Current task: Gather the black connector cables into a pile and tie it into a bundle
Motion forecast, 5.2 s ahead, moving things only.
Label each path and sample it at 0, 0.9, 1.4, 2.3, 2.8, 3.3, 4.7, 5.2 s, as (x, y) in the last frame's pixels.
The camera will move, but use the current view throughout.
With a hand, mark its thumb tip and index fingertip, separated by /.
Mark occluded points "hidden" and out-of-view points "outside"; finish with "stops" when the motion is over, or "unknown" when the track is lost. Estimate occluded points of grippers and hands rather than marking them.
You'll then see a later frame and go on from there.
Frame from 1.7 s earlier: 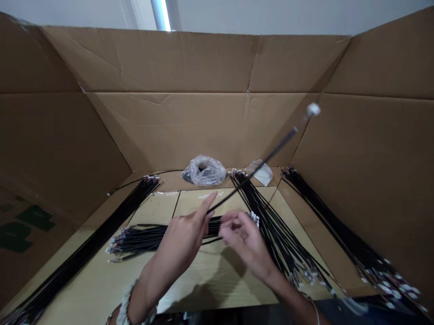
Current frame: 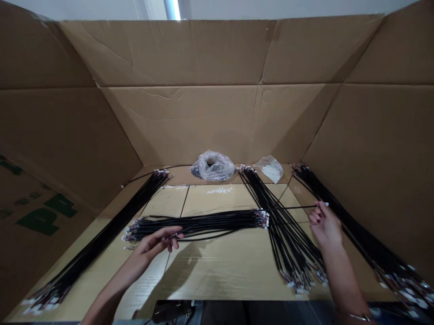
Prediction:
black cable with white connectors: (248, 215) (206, 216) (199, 217) hidden hidden hidden hidden hidden
black cable with white connectors: hidden hidden hidden hidden hidden hidden (181, 169) (265, 213)
left hand: (172, 237)/(182, 229) (135, 229)/(136, 226) (132, 229)/(133, 226) (128, 231)/(127, 224) (139, 246)/(141, 240) (137, 246)/(140, 240) (230, 194)/(222, 171) (233, 232)/(240, 223)
right hand: (317, 199)/(316, 203) (268, 208)/(272, 213) (262, 210)/(264, 215) (279, 206)/(277, 209) (274, 213)/(277, 216) (279, 204)/(279, 204) (238, 207)/(234, 211) (276, 202)/(267, 207)

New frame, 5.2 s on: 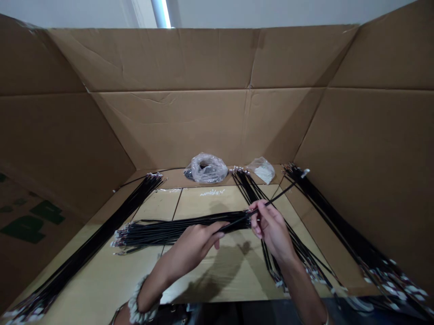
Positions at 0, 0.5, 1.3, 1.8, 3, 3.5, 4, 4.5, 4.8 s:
black cable with white connectors: (251, 214) (258, 215) (252, 216) (247, 217) (192, 221) (186, 222) hidden hidden hidden
left hand: (220, 233)/(229, 224) (188, 237)/(193, 234) (189, 238)/(193, 227) (194, 232)/(198, 227) (122, 229)/(119, 232) (119, 233)/(118, 235) (106, 232)/(106, 235) (120, 258)/(121, 254) (120, 255)/(122, 252)
right hand: (259, 203)/(253, 207) (283, 202)/(278, 207) (275, 209)/(271, 213) (276, 211)/(272, 214) (250, 213)/(253, 214) (249, 212)/(253, 217) (258, 210)/(260, 210) (264, 214)/(264, 214) (265, 212)/(263, 214)

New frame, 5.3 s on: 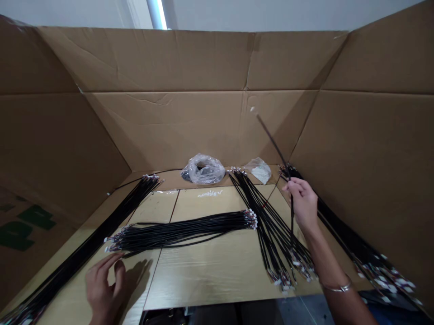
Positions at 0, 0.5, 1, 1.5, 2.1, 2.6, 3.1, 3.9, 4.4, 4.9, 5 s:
black cable with white connectors: (290, 179) (257, 199) (261, 206) (265, 210) (226, 220) (191, 225) (181, 226) hidden hidden hidden hidden
black cable with white connectors: hidden hidden hidden hidden hidden hidden hidden hidden hidden (273, 192) (278, 184)
left hand: (121, 261)/(124, 258) (180, 238)/(194, 232) (211, 243)/(214, 238) (198, 248)/(202, 241) (144, 248)/(146, 244) (118, 240)/(115, 239) (111, 240)/(107, 241) (102, 243)/(104, 243) (130, 253)/(136, 248) (122, 255)/(127, 251) (123, 254)/(127, 251)
right hand: (286, 182)/(286, 181) (248, 203)/(248, 204) (240, 216)/(239, 218) (253, 213)/(252, 215) (260, 210)/(259, 208) (254, 217)/(256, 218) (249, 215)/(253, 222) (263, 208)/(263, 208) (260, 212)/(260, 214) (271, 192)/(271, 193) (277, 185)/(277, 185)

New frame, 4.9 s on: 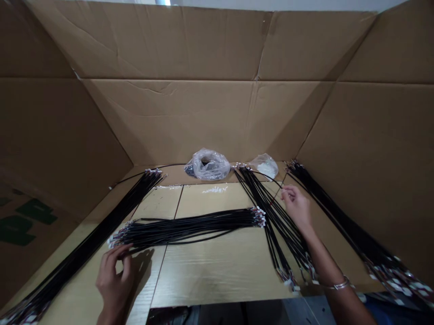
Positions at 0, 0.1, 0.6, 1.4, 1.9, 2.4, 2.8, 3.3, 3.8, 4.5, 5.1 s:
black cable with white connectors: (283, 190) (290, 181) (304, 171) (259, 214) (260, 216) (248, 223) (205, 223) (193, 220) hidden hidden hidden
black cable with white connectors: hidden hidden hidden hidden hidden hidden hidden hidden hidden (270, 199) (300, 170)
left hand: (127, 252)/(132, 248) (128, 252)/(132, 248) (135, 252)/(141, 249) (212, 258)/(218, 252) (210, 258)/(215, 251) (180, 260)/(184, 254) (125, 241)/(124, 239) (118, 226)/(116, 228) (113, 226)/(111, 229) (98, 245)/(100, 244) unknown
right hand: (281, 190)/(280, 191) (290, 183)/(289, 183) (299, 179)/(299, 171) (263, 210)/(265, 204) (267, 213)/(270, 207) (267, 215)/(267, 208) (262, 216)/(258, 215) (252, 210)/(260, 209) (264, 207)/(262, 206) (262, 194)/(260, 198) (301, 168)/(301, 167)

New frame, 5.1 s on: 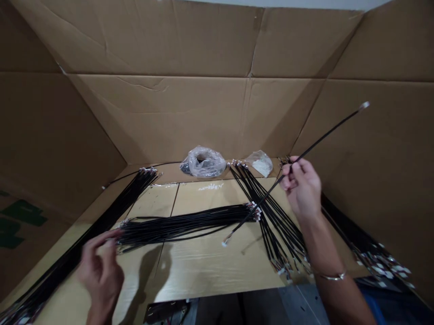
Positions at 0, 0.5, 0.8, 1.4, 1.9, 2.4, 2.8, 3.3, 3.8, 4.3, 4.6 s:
black cable with white connectors: (292, 164) (253, 197) (253, 202) (205, 214) (191, 216) hidden hidden hidden hidden hidden hidden
black cable with white connectors: hidden hidden hidden hidden hidden hidden hidden hidden (274, 197) (298, 157) (318, 151)
right hand: (293, 162)/(293, 161) (255, 195)/(256, 195) (261, 195)/(263, 196) (262, 201)/(267, 199) (251, 203)/(253, 208) (261, 200)/(261, 201) (260, 204)/(262, 205) (257, 198)/(257, 199) (262, 188)/(266, 194) (301, 154)/(298, 153) (313, 147)/(316, 149)

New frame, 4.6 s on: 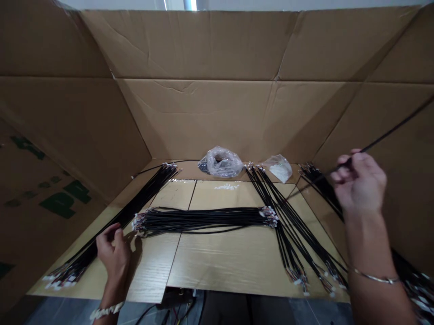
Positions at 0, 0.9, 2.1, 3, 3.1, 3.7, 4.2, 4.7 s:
black cable with white connectors: (351, 159) (255, 221) (219, 215) (207, 211) hidden hidden hidden hidden
black cable with white connectors: hidden hidden hidden hidden hidden hidden (279, 206) (303, 177)
left hand: (118, 228)/(120, 227) (197, 252)/(199, 240) (150, 224)/(149, 219) (146, 212)/(146, 211) (141, 209)/(141, 211) (125, 223)/(128, 223) (128, 221)/(132, 223) (162, 221)/(165, 215)
right hand: (346, 154)/(349, 156) (264, 215)/(264, 215) (281, 213)/(282, 215) (272, 207)/(274, 213) (284, 207)/(284, 211) (270, 205)/(270, 206) (270, 206)/(270, 208) (299, 176)/(298, 178)

